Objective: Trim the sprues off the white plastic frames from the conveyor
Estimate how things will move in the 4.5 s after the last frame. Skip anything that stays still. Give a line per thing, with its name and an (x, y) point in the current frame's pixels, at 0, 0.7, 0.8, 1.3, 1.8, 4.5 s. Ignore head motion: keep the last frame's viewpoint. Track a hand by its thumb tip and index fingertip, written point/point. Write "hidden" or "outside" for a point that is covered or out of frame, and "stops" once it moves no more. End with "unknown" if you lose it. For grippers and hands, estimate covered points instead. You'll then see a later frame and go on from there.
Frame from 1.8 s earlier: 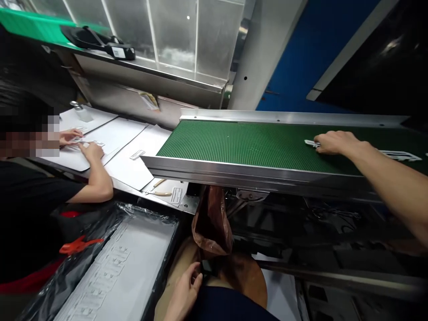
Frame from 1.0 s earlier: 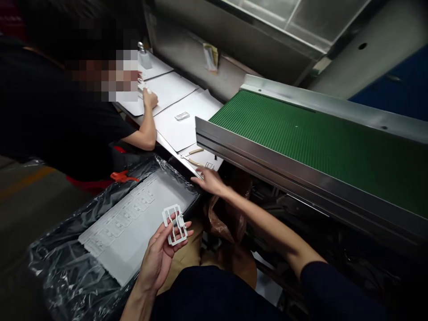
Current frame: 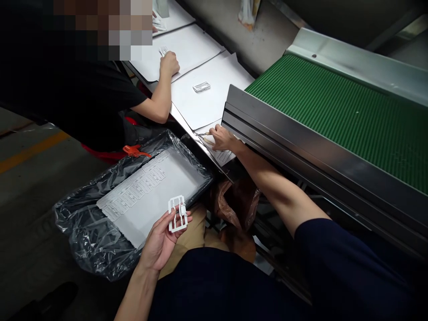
wooden-handled cutters: (207, 137) (249, 207) (258, 212) (273, 232) (273, 234) (271, 300)
white plastic frame: (177, 214) (215, 214) (226, 213) (243, 223) (249, 232) (249, 311)
left hand: (177, 214)/(180, 205) (203, 206)/(221, 213) (216, 209)/(229, 215) (241, 226)/(246, 230) (247, 232)/(247, 234) (246, 282)/(246, 291)
right hand: (214, 148)/(210, 135) (261, 214)/(240, 206) (269, 216)/(249, 211) (271, 248)/(266, 235) (266, 247)/(267, 235) (289, 320)/(287, 306)

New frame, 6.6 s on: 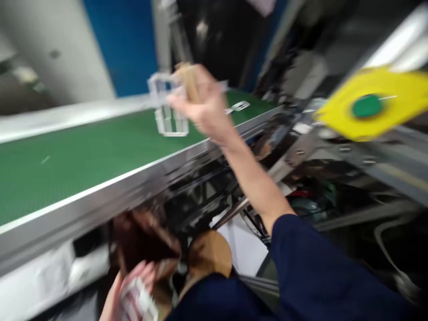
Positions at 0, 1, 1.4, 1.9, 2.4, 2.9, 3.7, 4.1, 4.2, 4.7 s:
wooden-handled cutters: (188, 80) (159, 263) (160, 258) (158, 261) (161, 262) (157, 275) (157, 298) (178, 309) (181, 308) (180, 313)
white plastic frame: hidden outside outside outside outside (121, 320) outside outside outside outside
white plastic frame: (169, 105) (155, 299) (158, 292) (158, 296) (160, 299) (160, 312) outside outside outside outside
right hand: (170, 105)/(169, 92) (152, 288)/(157, 274) (152, 285)/(158, 271) (154, 290)/(158, 275) (158, 284)/(159, 276) (158, 294)/(159, 289) outside (186, 311)/(176, 303) (192, 303)/(183, 296) (193, 296)/(187, 293)

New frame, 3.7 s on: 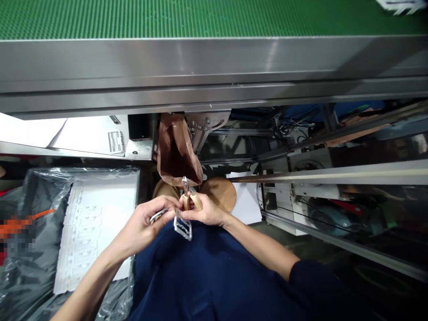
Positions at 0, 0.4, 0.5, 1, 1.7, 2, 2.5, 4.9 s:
wooden-handled cutters: (189, 196) (201, 212) (204, 213) (203, 216) (211, 194) (205, 199) (201, 201) hidden
white plastic frame: (158, 215) (161, 221) (163, 220) (168, 222) (173, 219) (166, 227) (166, 227) (159, 209)
white plastic frame: (183, 226) (184, 237) (184, 237) (185, 240) (185, 229) (167, 221) (167, 222) (161, 211)
left hand: (176, 213)/(175, 219) (179, 218)/(176, 225) (181, 218)/(178, 225) (183, 220)/(181, 228) (189, 222)/(187, 212) (168, 199)/(180, 195) (166, 200)/(184, 199) (176, 185)/(178, 183)
right hand: (181, 217)/(182, 207) (207, 218)/(201, 208) (214, 217)/(207, 207) (217, 214)/(212, 208) (216, 203)/(218, 200) (209, 205)/(208, 198) (208, 206)/(204, 198) unknown

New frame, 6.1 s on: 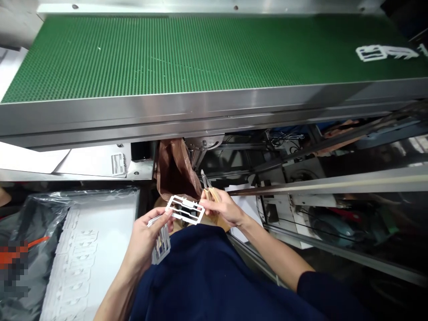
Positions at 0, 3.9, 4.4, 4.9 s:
wooden-handled cutters: (208, 190) hidden hidden (295, 220)

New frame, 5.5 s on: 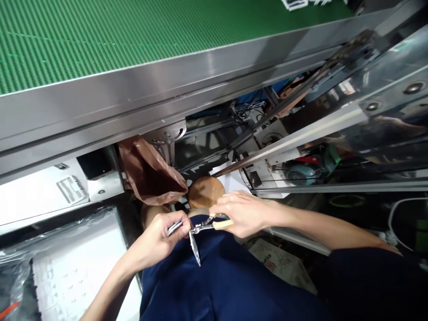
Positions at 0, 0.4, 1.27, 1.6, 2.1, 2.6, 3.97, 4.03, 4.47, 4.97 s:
wooden-handled cutters: (213, 223) (215, 227) (210, 210) (208, 211) (210, 213) (213, 189) (260, 86) outside outside hidden
white plastic frame: (175, 228) (180, 232) (175, 246) (176, 247) (178, 249) (177, 239) hidden hidden hidden (155, 234)
white plastic frame: (175, 230) (181, 234) (175, 243) (177, 245) (178, 247) (177, 237) hidden hidden hidden (157, 234)
white plastic frame: (195, 248) (198, 253) (175, 239) (178, 241) (179, 243) (177, 231) hidden hidden hidden (158, 233)
white plastic frame: (296, 4) (296, 4) (296, 4) (296, 4) (296, 4) (296, 4) (296, 4) (296, 4) outside outside
left hand: (191, 226)/(187, 235) (196, 229)/(190, 239) (171, 217)/(184, 209) (175, 219)/(189, 208) (178, 223)/(192, 212) (171, 211)/(182, 201) unknown
right hand: (218, 228)/(216, 219) (226, 224)/(223, 219) (216, 212)/(212, 206) (211, 216)/(207, 205) (216, 215)/(212, 211) (206, 201)/(209, 199) (244, 92)/(239, 95) outside/(268, 12) unknown

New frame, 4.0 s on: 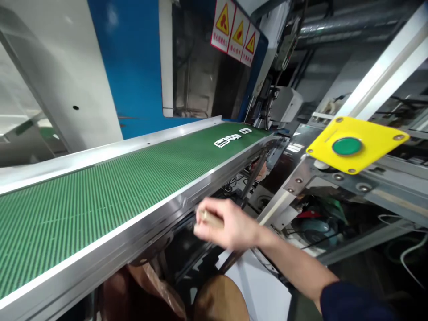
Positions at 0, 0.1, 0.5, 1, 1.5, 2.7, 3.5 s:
wooden-handled cutters: (207, 217) (201, 165) (205, 140) (209, 112) (183, 299) outside outside
white plastic frame: (222, 142) (222, 142) (211, 140) (192, 137) outside outside outside
right hand: (196, 229)/(198, 223) (201, 180)/(202, 178) unknown

